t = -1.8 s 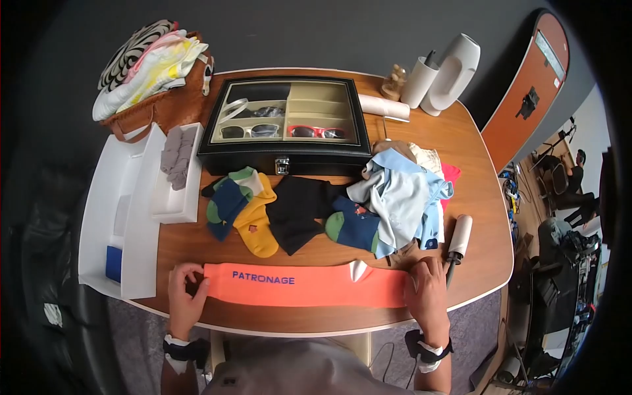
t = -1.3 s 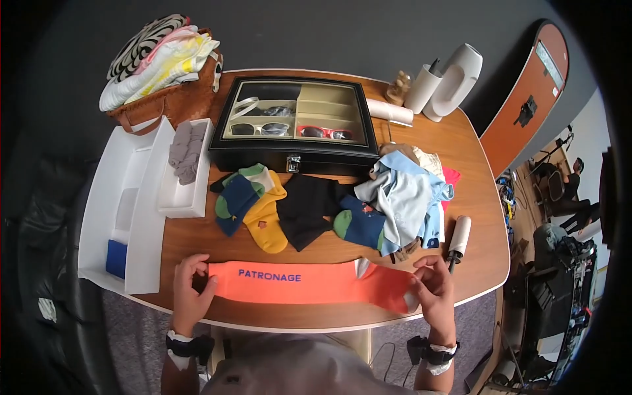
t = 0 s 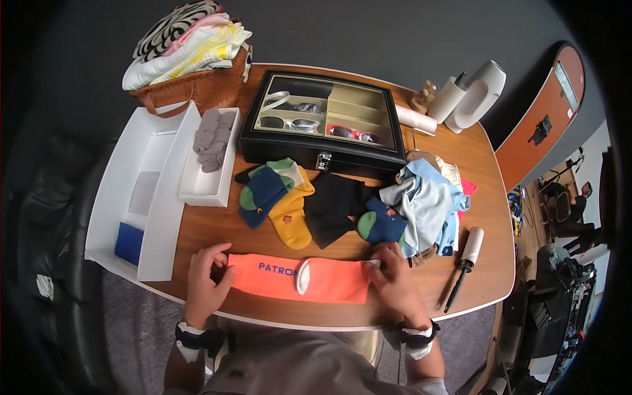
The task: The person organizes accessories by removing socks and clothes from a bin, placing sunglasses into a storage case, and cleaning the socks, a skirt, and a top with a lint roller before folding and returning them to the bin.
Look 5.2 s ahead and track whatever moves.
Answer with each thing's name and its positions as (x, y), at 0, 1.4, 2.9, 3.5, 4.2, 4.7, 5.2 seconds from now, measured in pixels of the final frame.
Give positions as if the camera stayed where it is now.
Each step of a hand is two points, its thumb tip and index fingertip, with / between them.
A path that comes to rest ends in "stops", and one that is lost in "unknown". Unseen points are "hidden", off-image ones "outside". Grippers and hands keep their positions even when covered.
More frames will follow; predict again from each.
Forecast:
coral PATRONAGE socks: (306, 278) (305, 283) (346, 290) (339, 290) (231, 288) (112, 230) (122, 248)
left hand: (231, 269)/(227, 247) (233, 270)/(228, 248) (320, 292)/(315, 267) (317, 298)/(320, 280) (202, 283)/(197, 264) (100, 227)/(98, 214) (127, 249)/(127, 239)
right hand: (367, 268)/(370, 262) (319, 309)/(314, 300) (371, 284)/(385, 275) (364, 304)/(364, 284) (291, 294)/(296, 284) (134, 223)/(133, 219) (133, 251)/(137, 252)

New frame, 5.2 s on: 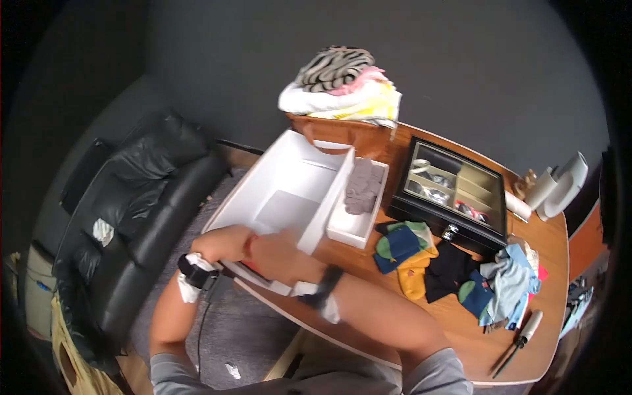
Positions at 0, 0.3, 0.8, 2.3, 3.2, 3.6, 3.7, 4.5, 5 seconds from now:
navy sock with green toe and heel: (397, 248) (397, 248) (402, 245) (432, 325) (434, 333) stops
lint roller with dark handle: (522, 341) (522, 341) (522, 341) (522, 341) (515, 341) (406, 347) (405, 351) (450, 361) (440, 356)
left hand: (250, 254)/(251, 245) (268, 261)/(272, 248) (394, 267)/(406, 245) (402, 332)/(412, 317) (395, 320)/(402, 308) (391, 325)/(400, 291) (391, 326)/(402, 291) (393, 326)/(408, 301) (393, 323)/(405, 299)
right hand: (262, 260)/(265, 261) (263, 267)/(260, 258) (428, 360)/(426, 353) (456, 343)/(465, 332) (500, 351)/(496, 349) (400, 365)/(399, 368) (395, 366)/(395, 372) (437, 375)/(428, 385) (428, 372)/(423, 381)

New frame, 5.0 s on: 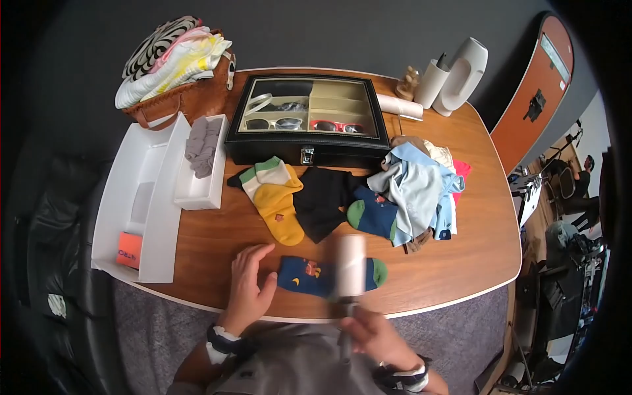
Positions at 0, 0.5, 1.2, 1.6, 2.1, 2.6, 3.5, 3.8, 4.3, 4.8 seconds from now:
lint roller with dark handle: (349, 298) (312, 307) (393, 298) (301, 311) (325, 307) (394, 300) (323, 307) (369, 302) (437, 276) (445, 254)
left hand: (274, 276)/(271, 247) (282, 284)/(286, 251) (280, 281)/(279, 249) (273, 277)/(271, 245) (281, 283)/(282, 250) unknown
right hand: (343, 320)/(346, 331) (308, 325)/(315, 339) (382, 317)/(377, 327) (303, 331)/(311, 338) (321, 326)/(328, 337) (384, 316)/(380, 329) (318, 327)/(325, 339) (360, 321)/(359, 333) (424, 287)/(417, 298) (438, 264)/(439, 276)

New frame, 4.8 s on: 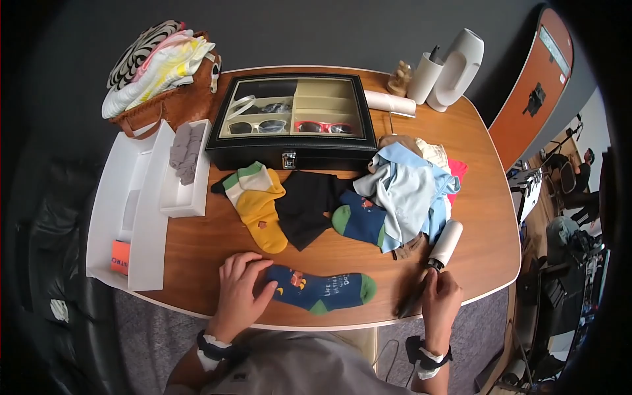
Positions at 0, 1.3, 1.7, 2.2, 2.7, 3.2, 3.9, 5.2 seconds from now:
navy sock with green toe and heel: (319, 290) (323, 279) (321, 280) (321, 278) (321, 282) (324, 284) (338, 285) (327, 285)
lint roller with dark handle: (436, 264) (436, 264) (432, 269) (296, 314) (342, 306) (385, 300) (322, 312) (311, 320)
left hand: (273, 284)/(269, 264) (274, 296)/(279, 282) (273, 295)/(274, 274) (275, 303)/(260, 256) (277, 304)/(283, 285) (278, 303)/(280, 277) (278, 304)/(282, 280) (279, 303)/(274, 263)
right hand: (430, 272)/(431, 284) (430, 274)/(433, 271) (423, 280)/(419, 287) (301, 330)/(309, 328) (339, 322)/(343, 328) (381, 313)/(376, 322) (326, 329)/(328, 328) (315, 336)/(318, 332)

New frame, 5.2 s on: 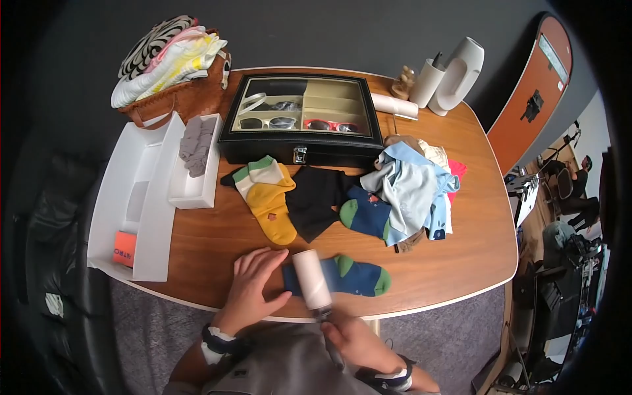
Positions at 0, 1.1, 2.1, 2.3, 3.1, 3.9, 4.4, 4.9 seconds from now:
navy sock with green toe and heel: (336, 276) (337, 278) (339, 280) (339, 280) (323, 274) (219, 234) (206, 233) (206, 233)
navy sock with green toe and heel: (365, 213) (365, 213) (365, 213) (365, 213) (365, 213) (365, 213) (339, 214) (271, 301)
lint roller with dark handle: (321, 309) (320, 308) (429, 280) (450, 260) (443, 250) stops
left hand: (288, 293)/(285, 253) (287, 293)/(279, 249) (289, 296)/(292, 271) (291, 299)/(296, 276) (275, 284)/(274, 278) (222, 274)/(207, 244) (237, 281)/(229, 251) (255, 265)/(260, 258)
right hand: (324, 325)/(326, 323) (327, 328)/(333, 327) (424, 292)/(415, 300) (446, 269)/(437, 278) (372, 292)/(369, 280) (323, 221)/(319, 207) (352, 215)/(346, 204) (294, 311)/(289, 291)

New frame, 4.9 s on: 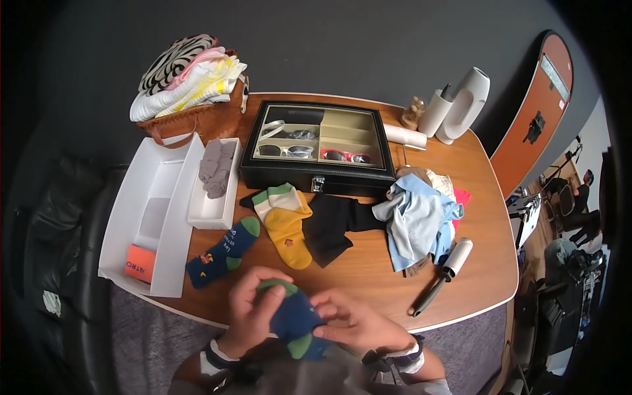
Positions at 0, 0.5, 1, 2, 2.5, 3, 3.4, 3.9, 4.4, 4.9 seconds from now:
navy sock with green toe and heel: (295, 320) (283, 306) (305, 293) (330, 296) (330, 296) (347, 295) (332, 298) (330, 298) (322, 298) (329, 300)
lint roller with dark handle: (447, 274) (447, 274) (447, 274) (453, 280) (302, 325) (333, 322) (384, 314) (296, 329) (338, 324) (385, 313)
left hand: (282, 288)/(286, 281) (286, 298)/(285, 278) (315, 323)/(327, 311) (281, 297)/(281, 280) (277, 300)/(266, 266) (281, 303)/(283, 272) (282, 302)/(283, 273) (276, 301)/(271, 269) (279, 300)/(282, 273) (278, 299)/(282, 274)
right hand: (314, 329)/(310, 311) (345, 307)/(344, 292) (350, 296)/(359, 288) (447, 288)/(449, 294) (305, 343)/(311, 345) (328, 336)/(330, 347) (374, 327)/(374, 344) (297, 346)/(303, 357) (332, 338)/(336, 353) (375, 327)/(374, 342)

